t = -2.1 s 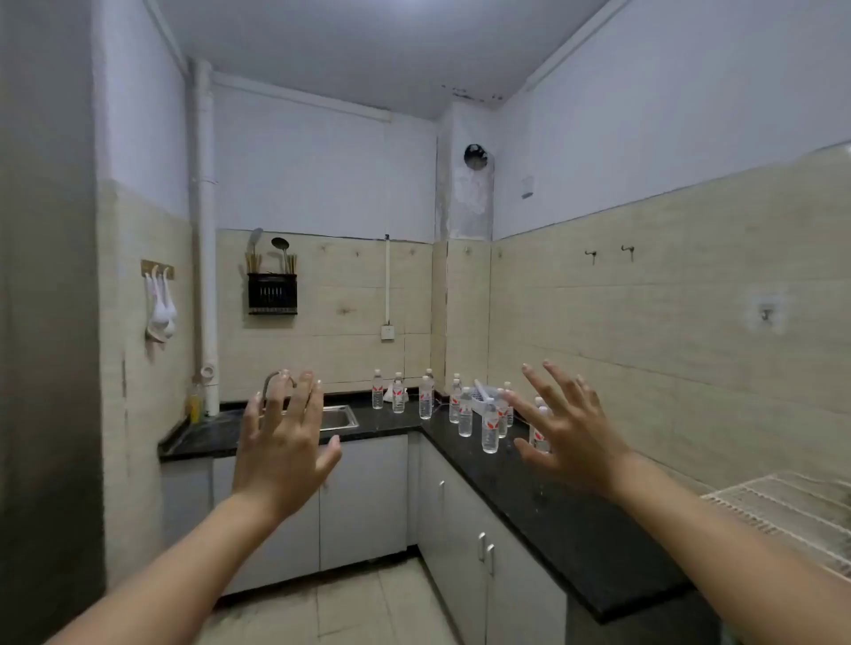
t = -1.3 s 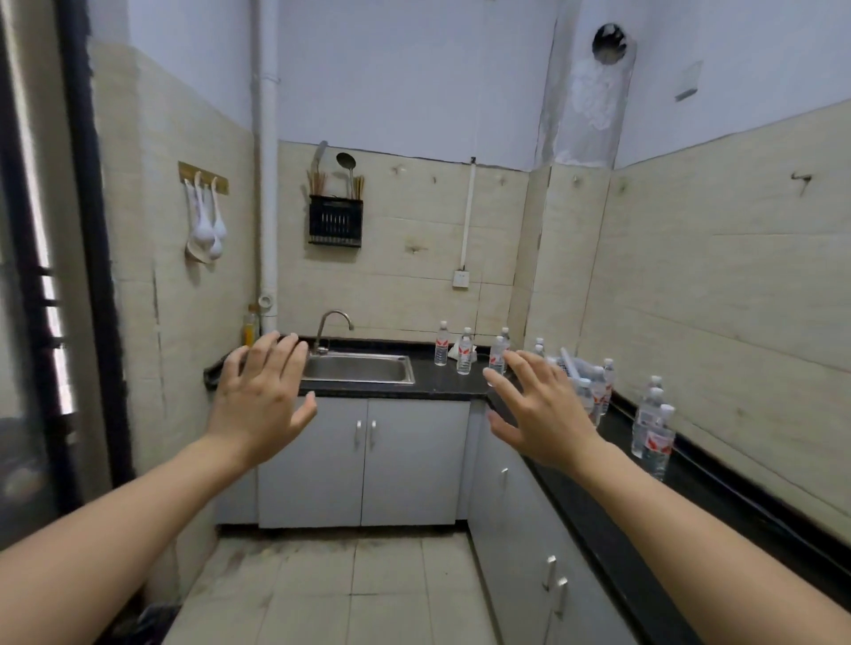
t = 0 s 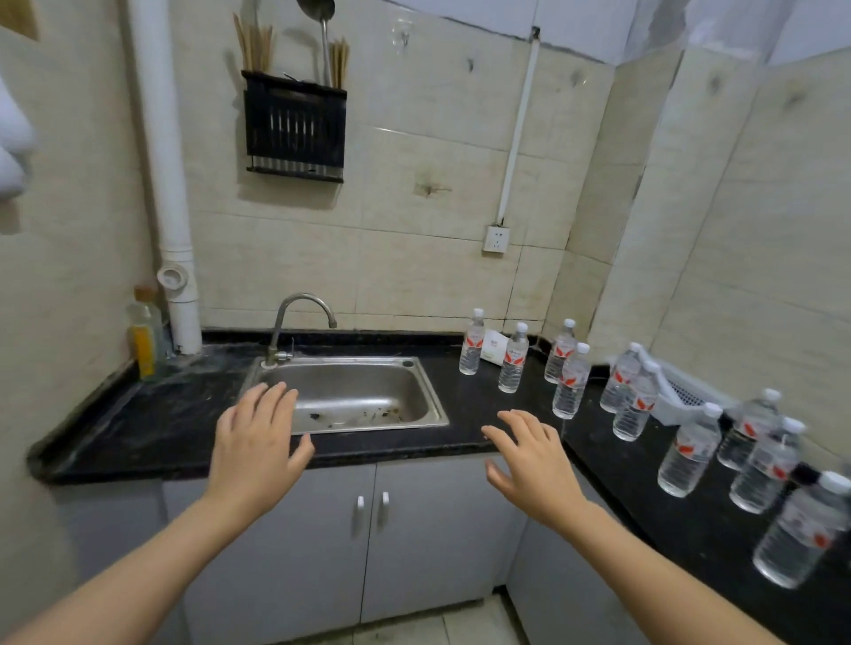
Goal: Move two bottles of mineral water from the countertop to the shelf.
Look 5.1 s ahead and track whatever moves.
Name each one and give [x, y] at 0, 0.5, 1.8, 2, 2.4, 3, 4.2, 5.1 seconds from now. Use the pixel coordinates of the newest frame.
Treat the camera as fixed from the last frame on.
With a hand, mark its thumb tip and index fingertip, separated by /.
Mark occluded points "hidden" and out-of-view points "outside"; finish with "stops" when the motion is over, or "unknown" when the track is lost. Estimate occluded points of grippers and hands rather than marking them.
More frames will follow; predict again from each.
clear water bottle with red label: [472, 343] [472, 343] [472, 343] [472, 343] [473, 343] [474, 344] [641, 485] outside
clear water bottle with red label: [513, 359] [513, 359] [513, 359] [513, 359] [515, 359] [516, 356] [705, 552] hidden
left hand: [302, 440]/[281, 422] [415, 425]/[409, 404] [465, 372]/[450, 366] [472, 369]/[455, 357] [484, 357]/[459, 338] [487, 352]/[467, 331] [638, 504]/[662, 462] unknown
right hand: [491, 484]/[488, 442] [530, 477]/[537, 441] [504, 377]/[515, 372] [503, 376]/[522, 369] [499, 365]/[526, 353] [504, 360]/[523, 349] [674, 555]/[736, 539] unknown

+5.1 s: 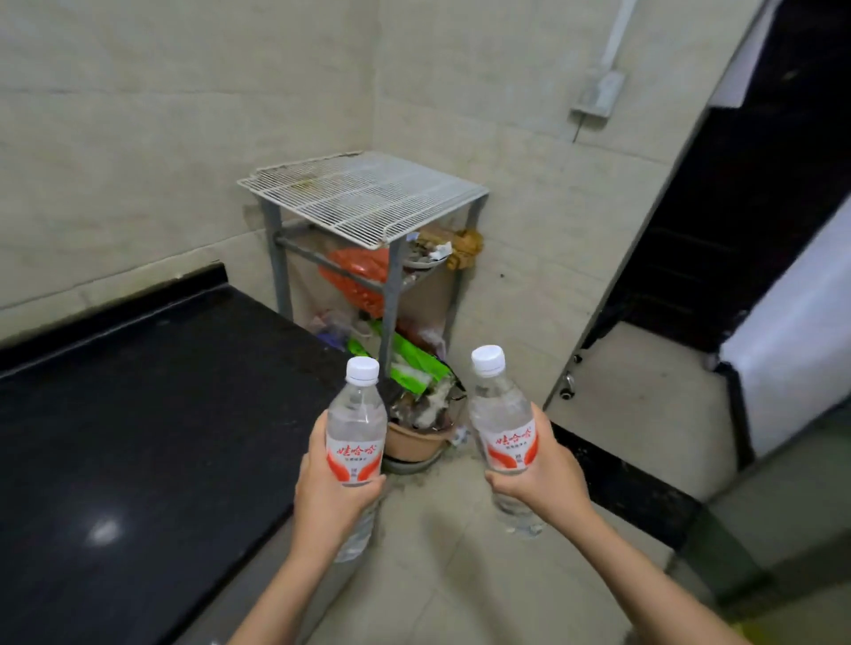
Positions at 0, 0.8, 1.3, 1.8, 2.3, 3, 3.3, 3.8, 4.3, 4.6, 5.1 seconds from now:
clear water bottle with red label: [355, 455] [544, 264] [449, 138] [369, 111] [345, 101] [367, 102] [376, 100] [371, 107] [371, 110] [371, 110] hidden
clear water bottle with red label: [507, 439] [605, 283] [528, 147] [440, 129] [384, 109] [382, 112] [385, 112] [385, 112] [385, 112] [385, 112] hidden
left hand: [384, 480]/[341, 410] [551, 293]/[525, 249] [462, 164]/[427, 129] [376, 132]/[350, 101] [349, 121]/[321, 96] [373, 121]/[345, 102] [383, 116]/[353, 91] [375, 137]/[345, 117] [334, 162]/[316, 155] [331, 215]/[306, 213] [462, 497]/[433, 543]
right hand: [487, 472]/[505, 402] [591, 307]/[603, 262] [511, 172]/[532, 134] [428, 141]/[438, 112] [380, 118]/[387, 103] [382, 121]/[384, 113] [410, 138]/[413, 129] [407, 151]/[406, 141] [382, 170]/[367, 158] [368, 193]/[344, 179] [428, 381]/[375, 374]

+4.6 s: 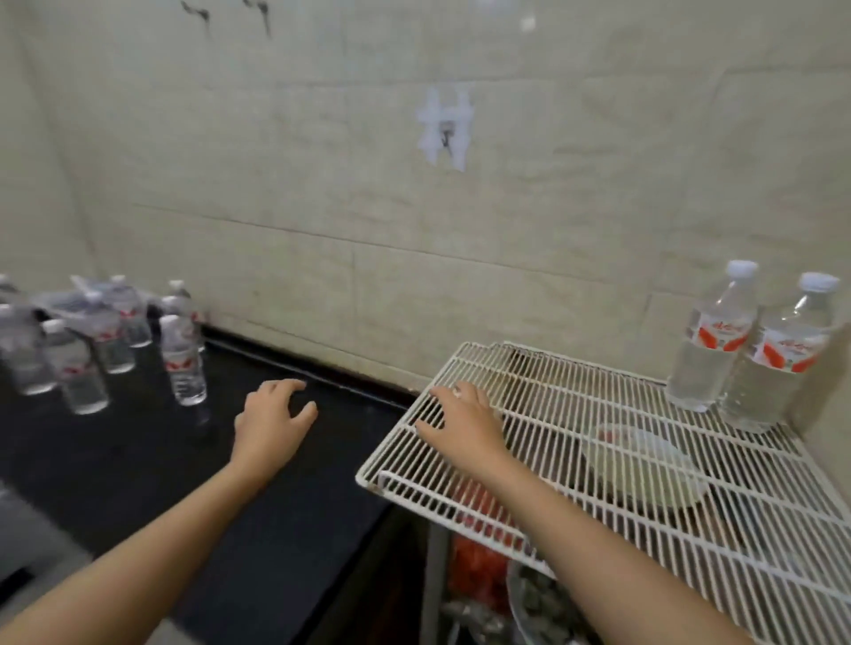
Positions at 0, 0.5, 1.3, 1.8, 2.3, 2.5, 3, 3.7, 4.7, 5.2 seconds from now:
left hand: [311, 400]/[302, 382] outside outside outside outside outside outside outside outside outside
right hand: [416, 419]/[429, 385] outside outside outside outside outside outside outside outside outside

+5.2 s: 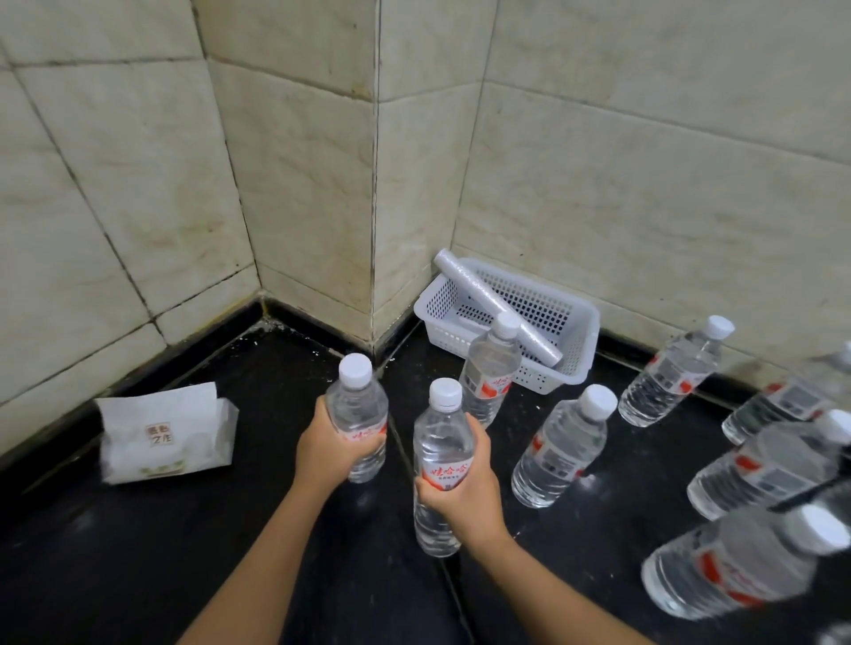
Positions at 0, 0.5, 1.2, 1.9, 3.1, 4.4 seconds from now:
clear water bottle with red label: [443, 465] [495, 550] hidden hidden hidden hidden
clear water bottle with red label: [358, 419] [378, 513] hidden hidden hidden hidden
left hand: [387, 432]/[347, 394] [410, 535]/[373, 463] unknown
right hand: [415, 486]/[453, 411] [464, 555]/[507, 472] unknown

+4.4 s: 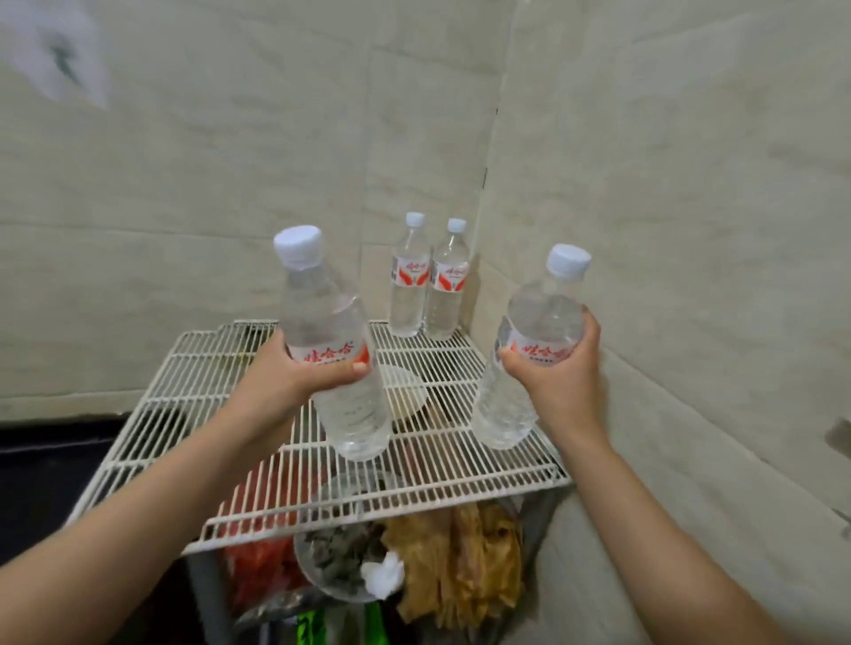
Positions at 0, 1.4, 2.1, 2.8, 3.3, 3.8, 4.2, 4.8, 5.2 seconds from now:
clear water bottle with red label: [529, 350] [461, 303] [457, 297] [466, 296] stops
clear water bottle with red label: [334, 348] [416, 292] [415, 294] [425, 291] stops
left hand: [367, 378]/[360, 329] [439, 299]/[421, 269] [412, 328]/[392, 298] [137, 395]/[106, 383] unknown
right hand: [495, 353]/[556, 299] [431, 318]/[464, 290] [441, 339]/[448, 330] [217, 370]/[210, 362] outside unknown

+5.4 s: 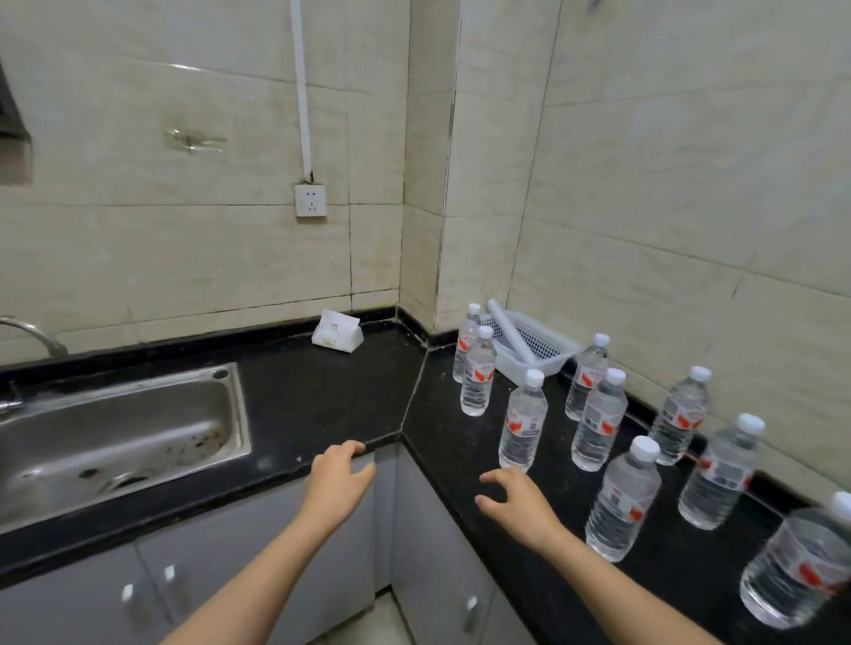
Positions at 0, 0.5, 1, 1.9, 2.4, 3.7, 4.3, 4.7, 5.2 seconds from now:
clear water bottle with red label: [477, 372] [477, 372] [477, 372] [475, 371] [450, 419] hidden hidden hidden hidden
clear water bottle with red label: [467, 342] [467, 342] [467, 342] [457, 342] [411, 376] outside hidden hidden hidden
left hand: [368, 463]/[361, 447] [395, 402]/[391, 396] [412, 376]/[409, 373] [461, 367]/[464, 353] [416, 408]/[424, 387] outside unknown
right hand: [474, 497]/[477, 476] [456, 424]/[466, 415] [465, 386]/[497, 378] [457, 375]/[484, 368] [430, 418]/[462, 423] unknown

